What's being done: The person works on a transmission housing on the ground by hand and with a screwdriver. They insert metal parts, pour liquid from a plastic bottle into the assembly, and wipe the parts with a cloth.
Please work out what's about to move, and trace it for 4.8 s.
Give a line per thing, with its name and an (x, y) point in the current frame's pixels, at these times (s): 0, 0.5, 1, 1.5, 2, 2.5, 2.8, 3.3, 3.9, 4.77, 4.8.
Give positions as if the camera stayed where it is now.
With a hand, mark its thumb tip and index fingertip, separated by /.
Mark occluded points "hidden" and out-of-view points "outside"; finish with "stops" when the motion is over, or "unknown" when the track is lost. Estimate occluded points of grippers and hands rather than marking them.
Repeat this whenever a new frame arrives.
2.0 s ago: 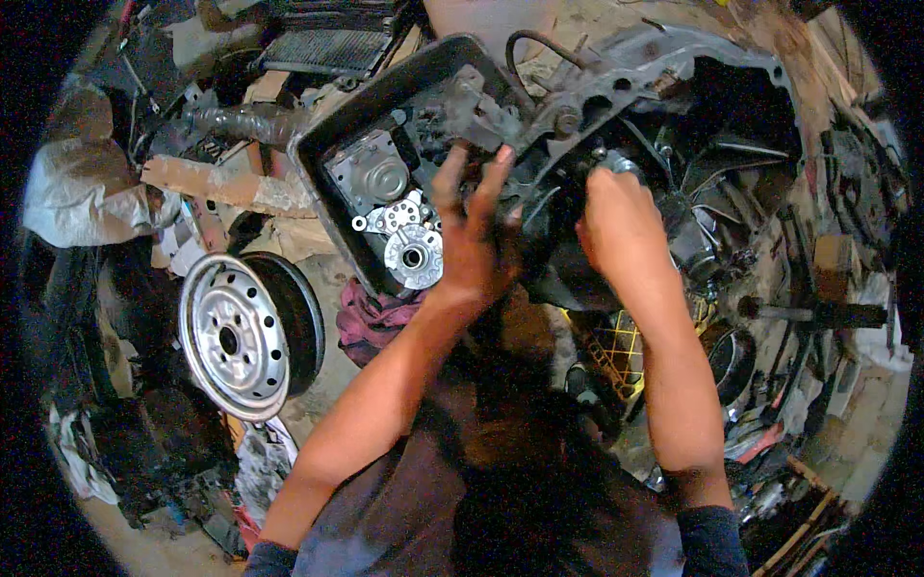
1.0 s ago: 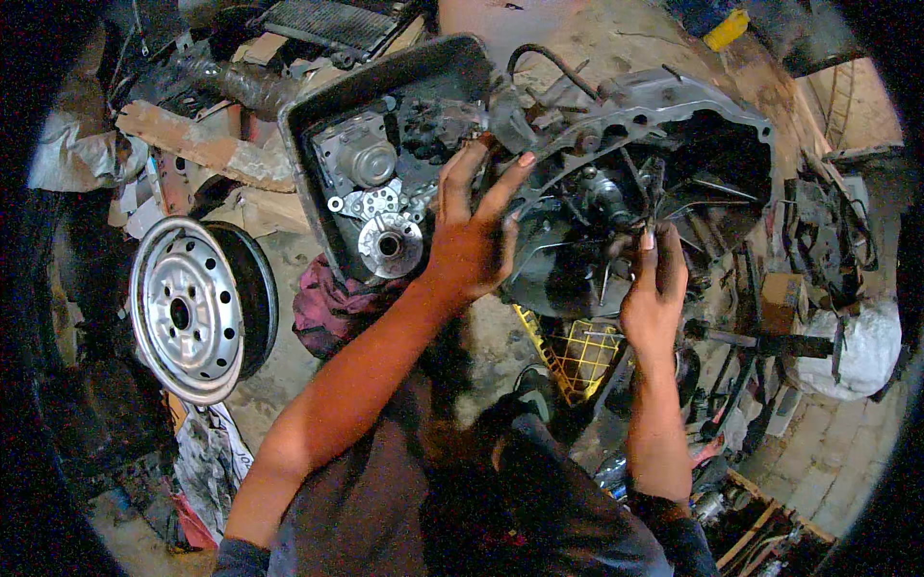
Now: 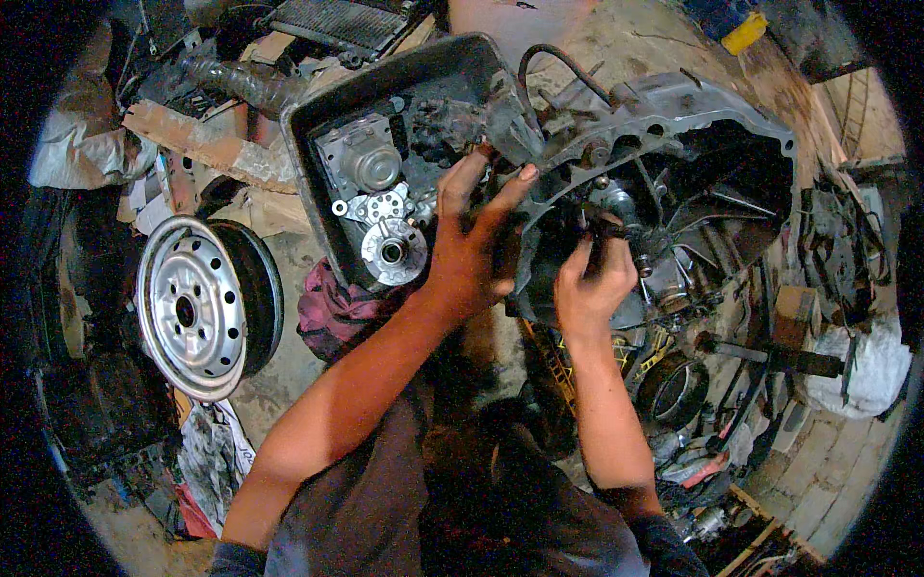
thin dark hand tool: (589, 225) (586, 218) (583, 221) (580, 251) (576, 256) (573, 212) (574, 219) (563, 192) (571, 201) (608, 270) (606, 270)
left hand: (516, 257)/(528, 175) (513, 254)/(529, 176) (508, 251)/(530, 172) (495, 223)/(508, 166) (485, 217)/(455, 157) (486, 213)/(453, 154) (487, 215)/(462, 155) (487, 216)/(472, 156) stops
right hand: (589, 234)/(591, 217) (583, 227)/(587, 216) (580, 226)/(587, 216) (575, 276)/(582, 257) (549, 281)/(578, 239) (542, 258)/(574, 211) (545, 264)/(577, 214) (541, 234)/(557, 187) (557, 235)/(565, 196) (584, 292)/(611, 267) (584, 290)/(611, 266)

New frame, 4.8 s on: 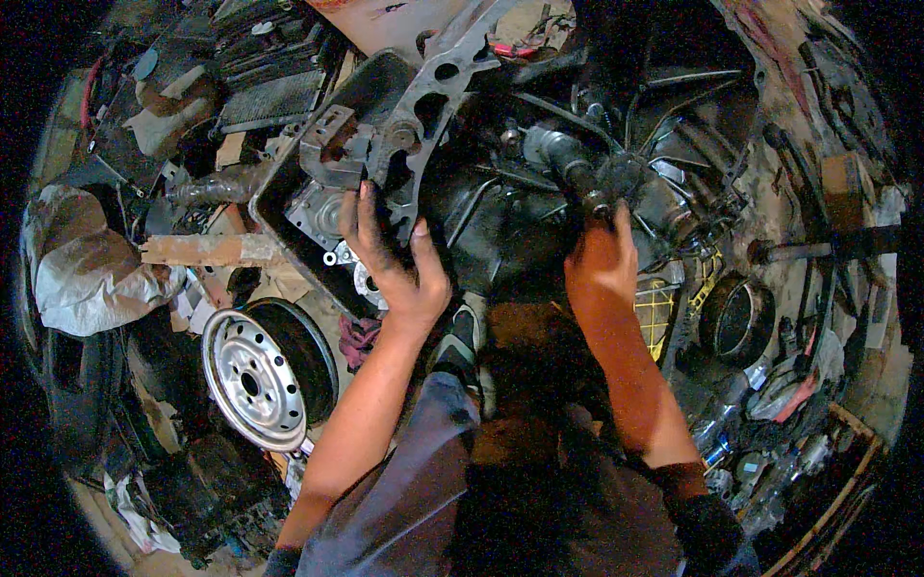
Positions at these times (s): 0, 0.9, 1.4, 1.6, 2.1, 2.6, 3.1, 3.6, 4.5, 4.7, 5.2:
thin dark hand tool: (592, 219) (570, 204) (514, 183) (521, 193) (487, 183) (478, 188) (495, 165) (513, 158) (516, 141) (508, 142) (500, 153)
left hand: (416, 223)/(362, 185) (418, 221)/(362, 184) (417, 221)/(359, 185) (419, 221)/(358, 186) (416, 224)/(359, 187) (414, 224)/(362, 187) (416, 224)/(364, 186) (427, 223)/(386, 177) (428, 218)/(392, 171) stops
right hand: (577, 248)/(594, 213) (556, 244)/(572, 211) (525, 237)/(519, 194) (525, 236)/(520, 192) (489, 239)/(477, 185) (487, 234)/(472, 185) (493, 209)/(496, 179) (528, 226)/(512, 162) (515, 185)/(504, 147) (503, 180)/(503, 152) (504, 192)/(500, 161)

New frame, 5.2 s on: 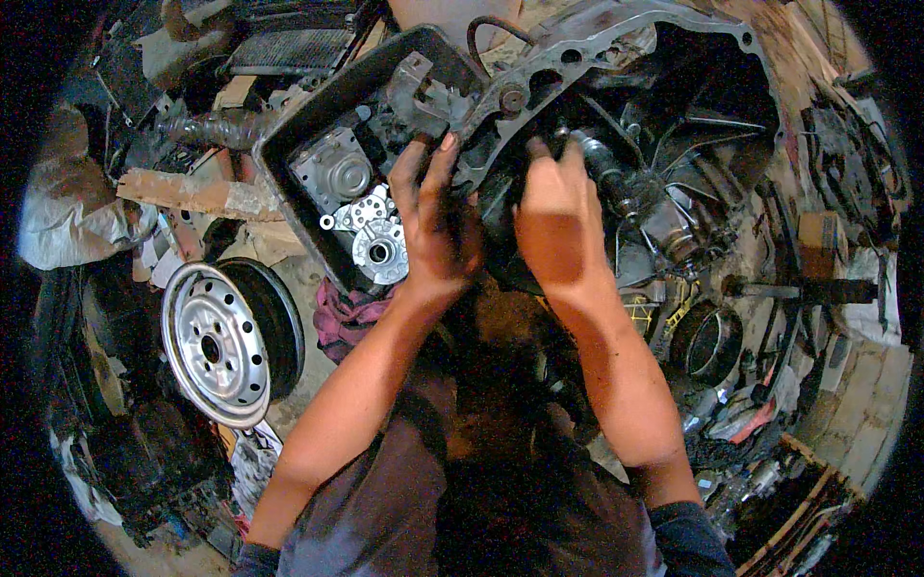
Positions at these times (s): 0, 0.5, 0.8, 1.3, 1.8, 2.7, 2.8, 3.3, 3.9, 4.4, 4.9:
grey metal transmission housing: (624, 153) (622, 155) (621, 157) (624, 156) (627, 163) (648, 182) (648, 182) (648, 182) (650, 178) (626, 163) (634, 163)
thin dark hand tool: (543, 147) (547, 175) (567, 186) (584, 205) (589, 254) hidden hidden hidden hidden hidden hidden
clear plastic bottle: hidden hidden hidden hidden hidden (693, 399) (689, 393) (801, 398) (729, 437) (719, 354) (717, 352)
left hand: (462, 190)/(450, 138) (461, 195)/(445, 138) (459, 197)/(446, 141) (459, 194)/(448, 139) (462, 190)/(433, 135) (555, 338)/(613, 312) (565, 347)/(639, 315) unknown
right hand: (539, 184)/(540, 155) (560, 221)/(551, 175) (569, 233)/(568, 181) (588, 259)/(589, 213) (605, 286)/(604, 262) (695, 402)/(742, 407) (679, 394)/(720, 394) (812, 392)/(835, 389) (779, 381)/(775, 323) (693, 293)/(693, 271) (675, 290)/(691, 288)

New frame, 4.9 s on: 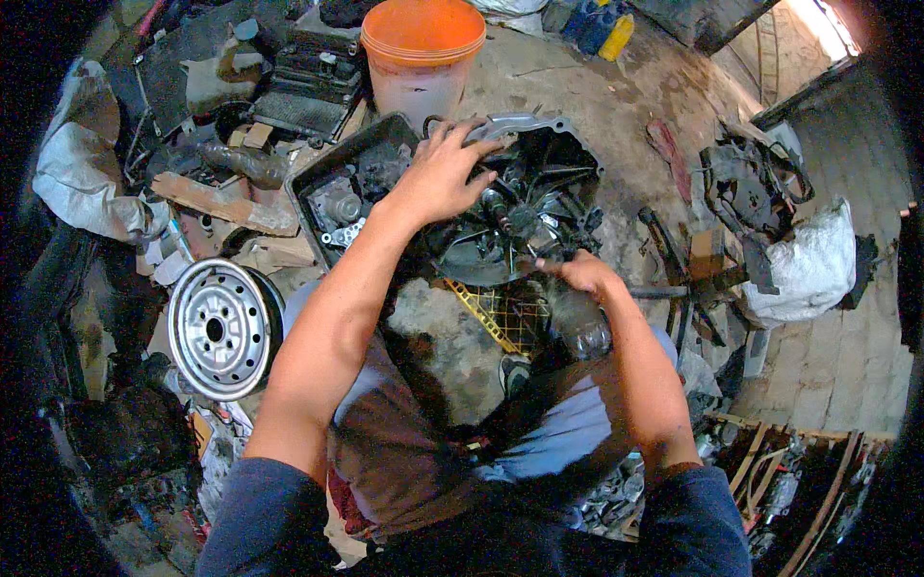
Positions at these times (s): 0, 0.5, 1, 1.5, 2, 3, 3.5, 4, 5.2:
clear plastic bottle: (577, 306) (567, 331) (570, 346) (574, 343) (569, 356) (562, 342) (567, 341) (566, 348) (559, 332)
left hand: (489, 177)/(499, 143) (495, 261)/(506, 231) (488, 337)/(500, 313) (487, 339)/(496, 314) (485, 338)/(491, 313) (477, 334)/(484, 308) stops
right hand: (536, 266)/(559, 275) (533, 289)/(551, 283) (533, 301)/(562, 300) (543, 299)/(558, 291) (531, 321)/(548, 298) (548, 304)/(551, 294) (554, 306)/(554, 300) (542, 310)/(542, 298) (540, 291)/(547, 273)

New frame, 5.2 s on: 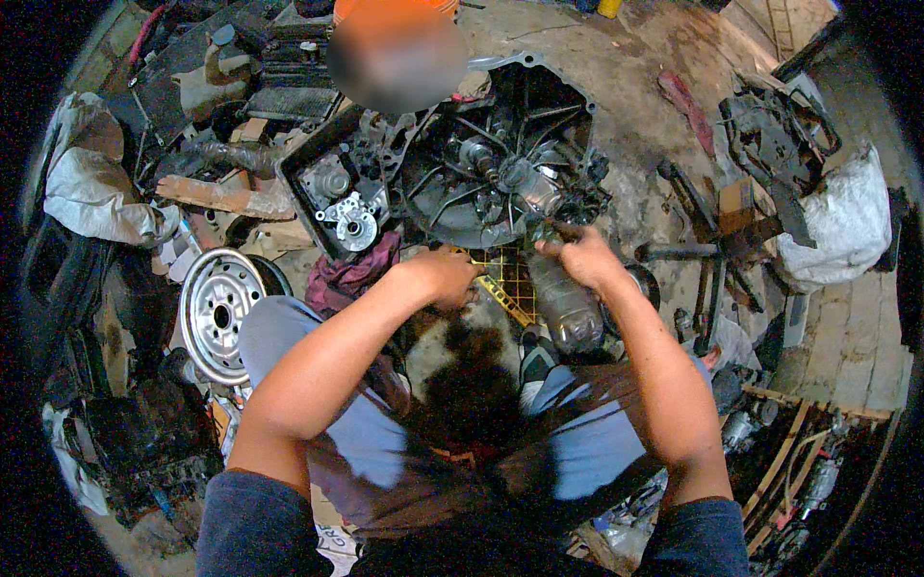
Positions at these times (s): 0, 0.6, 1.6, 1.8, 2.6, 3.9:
clear plastic bottle: (566, 291) (565, 282) (566, 285) (566, 293) (544, 285) (535, 299)
left hand: (474, 301)/(479, 270) (478, 297)/(477, 269) (475, 294)/(475, 267) (477, 295)/(477, 267) (459, 297)/(464, 270) (454, 298)/(458, 274)
right hand: (539, 244)/(550, 226) (539, 234)/(557, 217) (535, 242)/(543, 227) (535, 250)/(548, 236) (507, 243)/(516, 223) (499, 265)/(506, 244)

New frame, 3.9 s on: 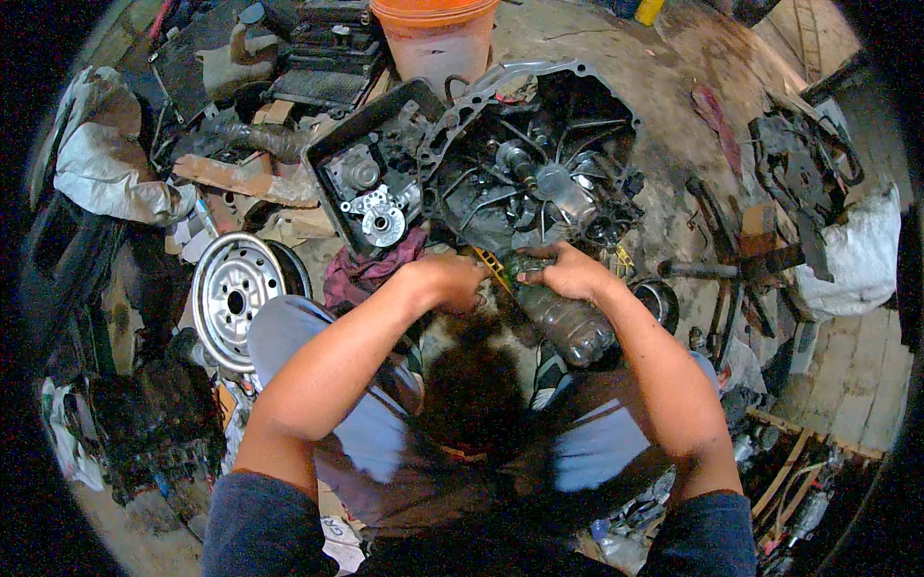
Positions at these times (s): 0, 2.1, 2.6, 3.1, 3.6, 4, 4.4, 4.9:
clear plastic bottle: (560, 310) (581, 318) (591, 312) (603, 312) (610, 313) (617, 305) (622, 301) (621, 297)
right hand: (527, 274)/(535, 252) (551, 284)/(566, 268) (561, 278)/(579, 260) (587, 274)/(601, 262) (583, 271)/(601, 255) (605, 257)/(627, 248) (606, 252)/(622, 248) (609, 249)/(629, 244)

